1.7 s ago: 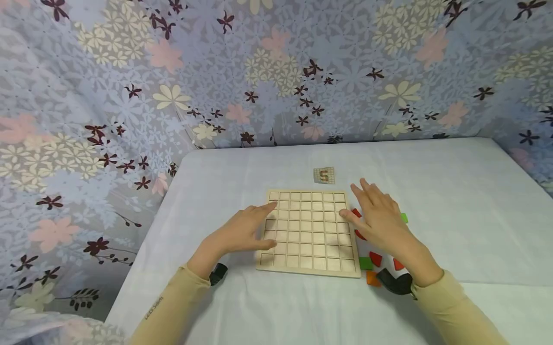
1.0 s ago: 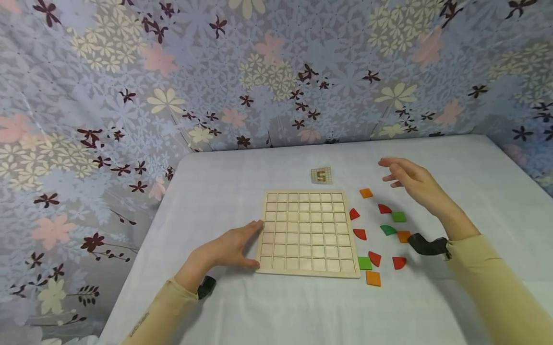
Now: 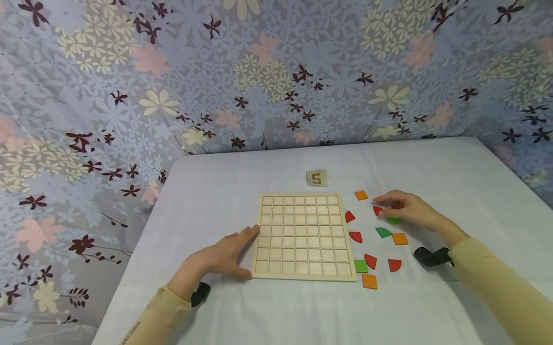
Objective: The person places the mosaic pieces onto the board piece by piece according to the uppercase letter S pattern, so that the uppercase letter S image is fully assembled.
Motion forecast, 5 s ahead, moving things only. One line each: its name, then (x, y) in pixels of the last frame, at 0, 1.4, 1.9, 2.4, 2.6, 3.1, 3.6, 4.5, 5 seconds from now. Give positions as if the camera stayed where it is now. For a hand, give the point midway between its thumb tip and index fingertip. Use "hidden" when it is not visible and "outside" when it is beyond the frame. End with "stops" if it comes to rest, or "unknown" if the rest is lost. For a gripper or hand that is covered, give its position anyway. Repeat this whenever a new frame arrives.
red quarter-circle tile: (378, 210) (352, 184) (325, 188) (313, 199) (311, 203) (311, 208) stops
right hand: (381, 207) (354, 184) (328, 188) (316, 199) (314, 203) (313, 208) (312, 208) (340, 172) (362, 175)

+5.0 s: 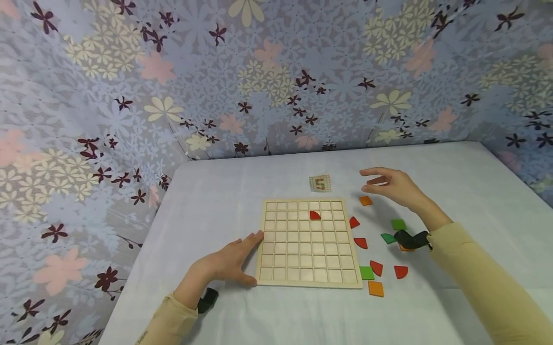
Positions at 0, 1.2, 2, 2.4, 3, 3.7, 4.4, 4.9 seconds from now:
orange square tile: (365, 201) (366, 198) (368, 179) (362, 171) (332, 174) (305, 192) (302, 212) (304, 213)
right hand: (366, 179) (369, 198) (373, 178) (367, 170) (338, 174) (311, 192) (307, 211) (308, 212)

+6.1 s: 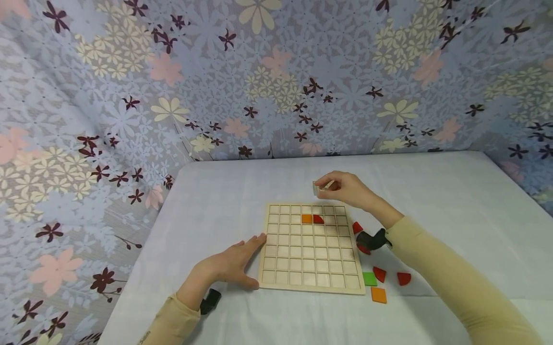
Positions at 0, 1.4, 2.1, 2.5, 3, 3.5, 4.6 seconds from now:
right hand: (323, 191) (363, 218) (363, 221) stops

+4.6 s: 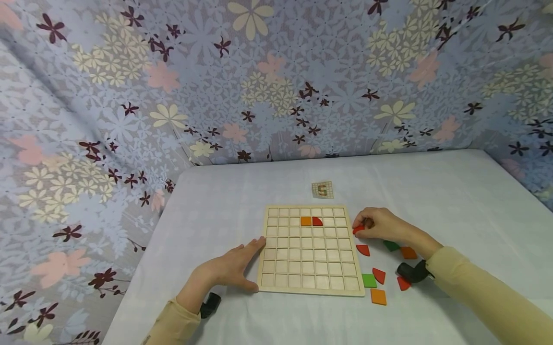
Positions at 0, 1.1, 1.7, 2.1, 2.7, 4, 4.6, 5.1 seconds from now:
red quarter-circle tile: (358, 229) (359, 202) (349, 195) (342, 190) (322, 191) (295, 207) (293, 218) (294, 218)
right hand: (360, 230) (362, 204) (353, 197) (345, 193) (326, 194) (299, 210) (298, 220) (298, 221)

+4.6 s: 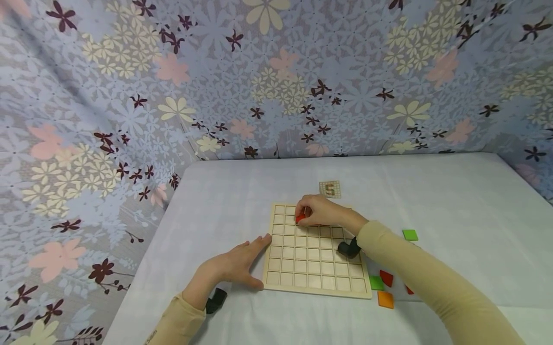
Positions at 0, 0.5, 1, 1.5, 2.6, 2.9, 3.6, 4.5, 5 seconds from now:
right hand: (304, 221) (304, 222) (305, 222) (305, 210) (352, 172) (380, 173) (419, 210) (414, 231) (412, 235)

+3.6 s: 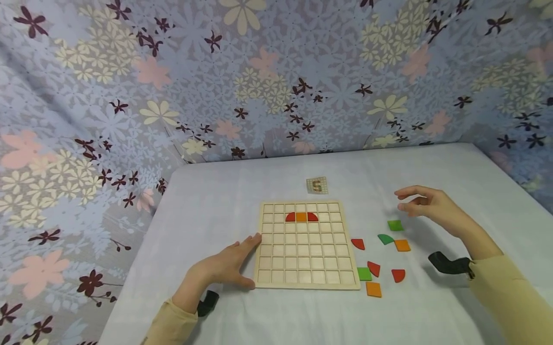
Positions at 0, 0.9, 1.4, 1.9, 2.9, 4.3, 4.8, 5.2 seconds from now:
light green square tile: (395, 225) (394, 225) (395, 224) (396, 212) (361, 178) (294, 207) (290, 215) (292, 220)
right hand: (402, 200) (399, 221) (397, 224) (399, 214) (364, 180) (299, 208) (295, 216) (296, 221)

